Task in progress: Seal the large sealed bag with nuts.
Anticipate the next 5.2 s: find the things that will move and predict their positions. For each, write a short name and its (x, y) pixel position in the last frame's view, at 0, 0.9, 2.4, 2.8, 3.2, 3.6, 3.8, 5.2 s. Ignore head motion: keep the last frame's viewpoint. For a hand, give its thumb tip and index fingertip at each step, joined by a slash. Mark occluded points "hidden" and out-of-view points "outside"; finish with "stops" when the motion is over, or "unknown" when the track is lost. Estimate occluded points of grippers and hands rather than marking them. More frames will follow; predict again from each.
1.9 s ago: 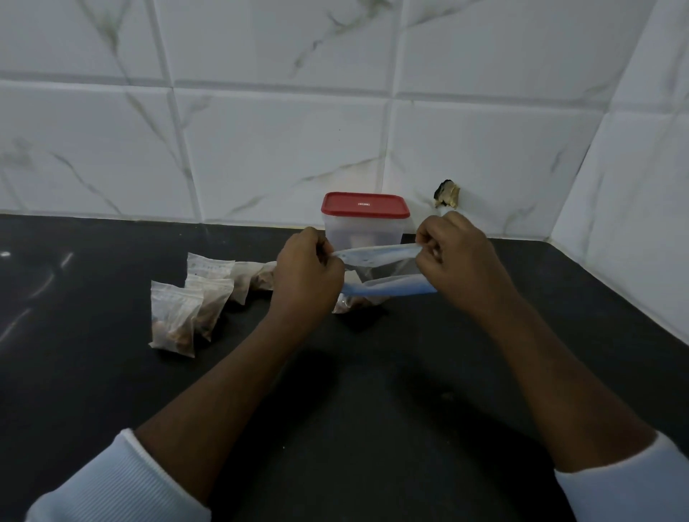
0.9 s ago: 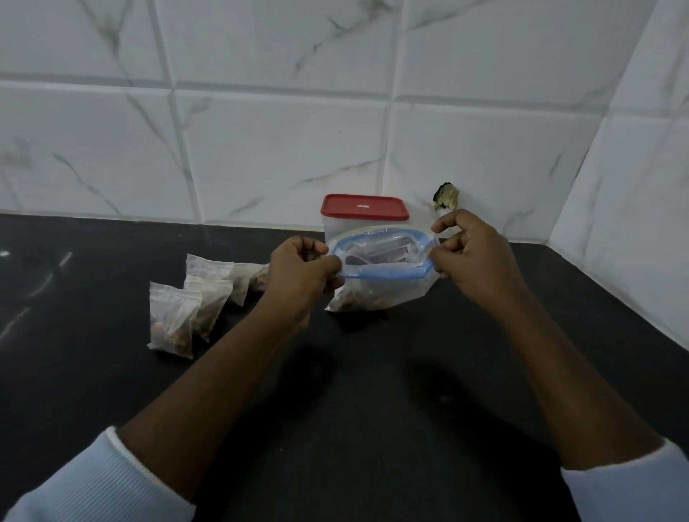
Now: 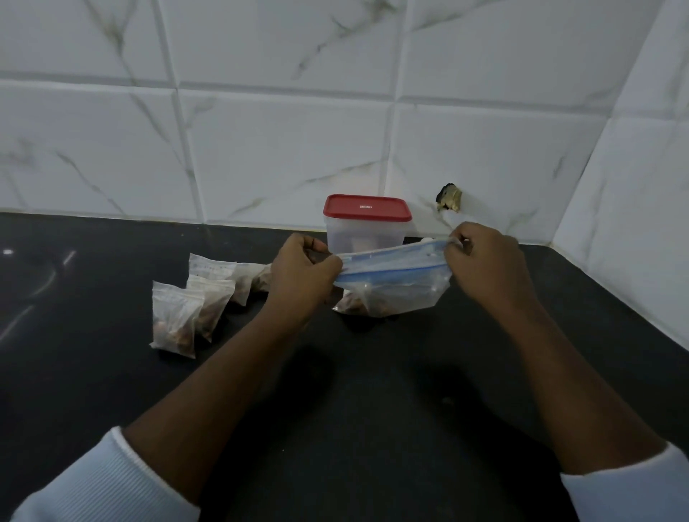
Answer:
left hand: (334, 259)/(324, 250) (354, 258)/(354, 255) (356, 265)/(346, 249) (328, 260)/(332, 254) (323, 257)/(328, 236) (329, 265)/(337, 246) (332, 257)/(328, 244) (346, 247)/(326, 227)
right hand: (452, 244)/(451, 254) (429, 268)/(415, 256) (439, 251)/(443, 247) (454, 245)/(455, 243) (457, 228)/(453, 234) (458, 247)/(458, 240) (459, 237)/(454, 237) (453, 227)/(445, 229)

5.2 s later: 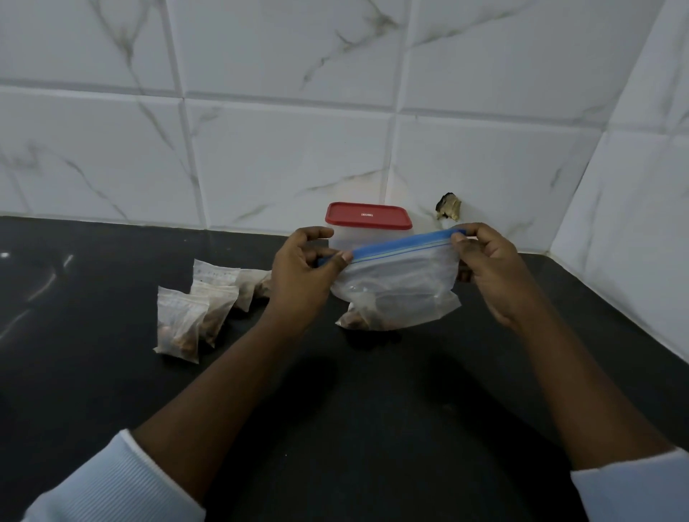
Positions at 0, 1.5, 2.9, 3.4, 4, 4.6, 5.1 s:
large clear zip bag with blue seal and nuts: (396, 281) (390, 265) (402, 287) (417, 277) (413, 281) (410, 284) (406, 286)
left hand: (349, 255)/(329, 235) (419, 197)/(415, 195) (342, 319)/(345, 315) (346, 318)/(342, 310) (352, 249)/(355, 242) (354, 251)/(360, 250) (346, 235)/(347, 231)
right hand: (453, 236)/(445, 238) (462, 299)/(445, 278) (378, 240)/(377, 246) (404, 201)/(402, 210) (386, 217)/(386, 221) (364, 215)/(366, 209) (416, 238)/(421, 239)

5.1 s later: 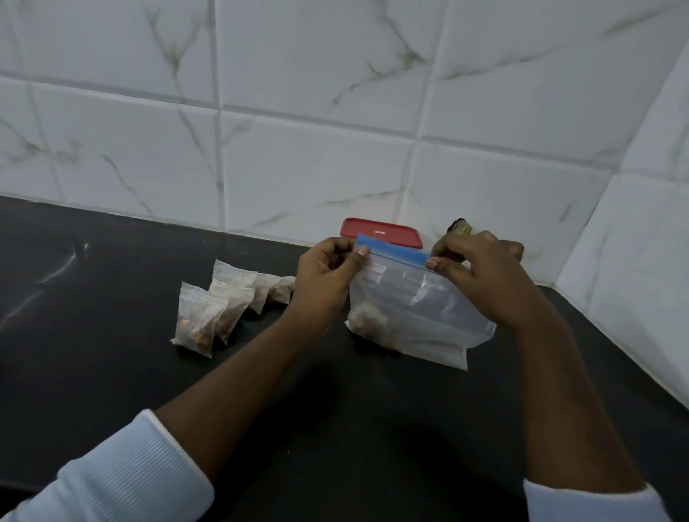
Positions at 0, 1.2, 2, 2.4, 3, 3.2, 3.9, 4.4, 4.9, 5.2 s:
large clear zip bag with blue seal and nuts: (415, 303) (394, 290) (406, 347) (404, 357) (392, 355) (392, 357) stops
left hand: (362, 251)/(363, 247) (335, 241)/(337, 236) (336, 372)/(349, 368) (389, 328)/(377, 331) (397, 342)/(378, 301) (397, 343)/(378, 304) (395, 343)/(392, 310) (387, 423)/(390, 402) (425, 443)/(380, 416) (437, 460)/(406, 390)
right hand: (427, 259)/(432, 261) (464, 255)/(460, 262) (483, 355)/(488, 362) (424, 329)/(425, 312) (390, 348)/(402, 309) (390, 348)/(397, 315) (409, 336)/(407, 319) (429, 412)/(403, 385) (434, 407)/(405, 392) (446, 415)/(414, 394)

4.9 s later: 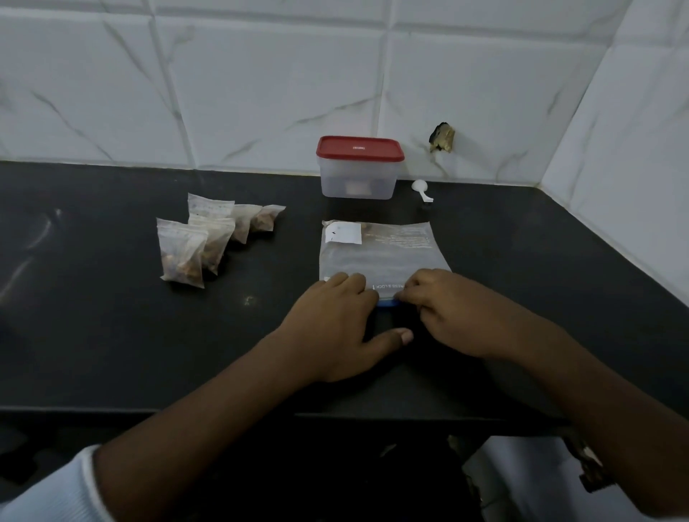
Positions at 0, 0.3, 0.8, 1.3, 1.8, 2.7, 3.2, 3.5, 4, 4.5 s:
large clear zip bag with blue seal and nuts: (382, 263) (382, 262) (384, 262) (385, 257) (395, 219) (386, 215) (387, 221) stops
left hand: (411, 331)/(370, 317) (423, 342)/(393, 292) (420, 327)/(387, 300) (388, 296)/(385, 290) (368, 212)/(366, 212) (361, 210)/(349, 175) (385, 204)/(377, 202) (380, 210)/(376, 208) (375, 207)/(370, 203) (381, 208)/(379, 204)
right hand: (420, 303)/(393, 295) (432, 308)/(402, 296) (448, 306)/(419, 296) (418, 307)/(426, 301) (431, 200)/(438, 179) (416, 194)/(428, 154) (399, 201)/(413, 168) (399, 202)/(407, 166) (421, 182)/(422, 174) (394, 207)/(389, 180)

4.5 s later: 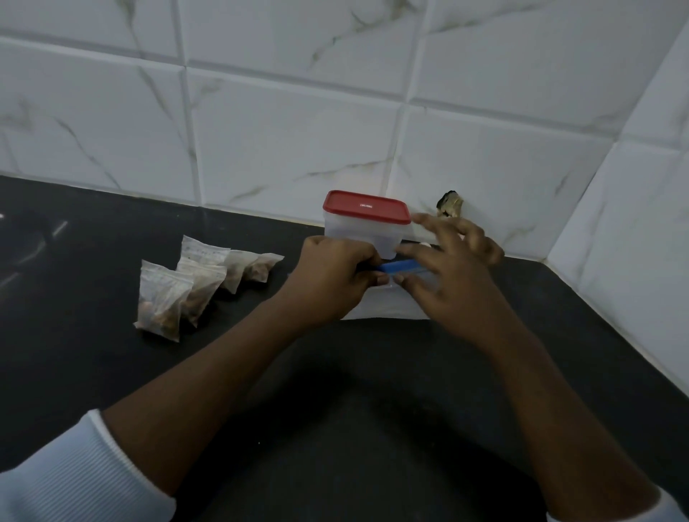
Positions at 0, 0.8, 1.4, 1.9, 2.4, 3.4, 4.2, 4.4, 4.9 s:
large clear zip bag with blue seal and nuts: (385, 292) (382, 294) (378, 296) (382, 300) (378, 299) (391, 298) (385, 333) (385, 333) (383, 327)
left hand: (383, 276)/(381, 271) (363, 271)/(352, 269) (366, 278)/(363, 274) (376, 280)/(370, 275) (363, 267)/(360, 270) (337, 281)/(318, 285) (328, 358)/(335, 350) (335, 360)/(341, 358) (334, 343)/(336, 344)
right hand: (397, 277)/(395, 247) (406, 277)/(406, 273) (396, 283)/(389, 268) (384, 284)/(383, 289) (382, 276)/(387, 278) (440, 293)/(451, 301) (440, 374)/(436, 356) (437, 371)/(427, 367) (432, 350)/(432, 363)

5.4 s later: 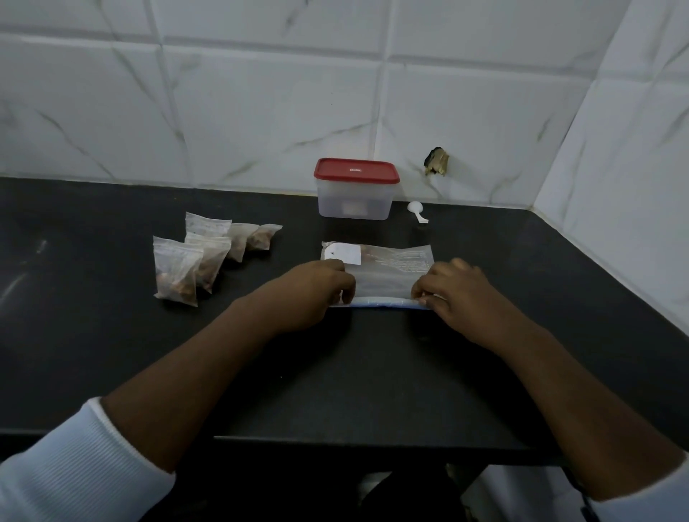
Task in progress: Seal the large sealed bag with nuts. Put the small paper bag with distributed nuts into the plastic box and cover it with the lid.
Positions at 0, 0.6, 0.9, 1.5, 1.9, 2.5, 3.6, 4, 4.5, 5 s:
large clear zip bag with blue seal and nuts: (381, 276) (381, 276) (382, 275) (385, 274) (384, 273) (385, 275) (387, 281) (402, 283) (502, 285) (504, 290)
left hand: (332, 301)/(347, 300) (346, 289)/(346, 290) (342, 291)/(345, 295) (354, 281)/(350, 274) (351, 281)/(348, 282) (353, 286)/(347, 283) (352, 276)/(351, 253) (350, 280)/(361, 254) (461, 262)/(479, 251) (448, 266)/(471, 244)
right hand: (421, 297)/(413, 295) (415, 287)/(415, 293) (417, 292)/(410, 294) (422, 284)/(420, 288) (422, 285)/(421, 290) (425, 288)/(420, 291) (421, 285)/(426, 260) (445, 300)/(450, 287) (529, 327)/(514, 315) (514, 331)/(515, 325)

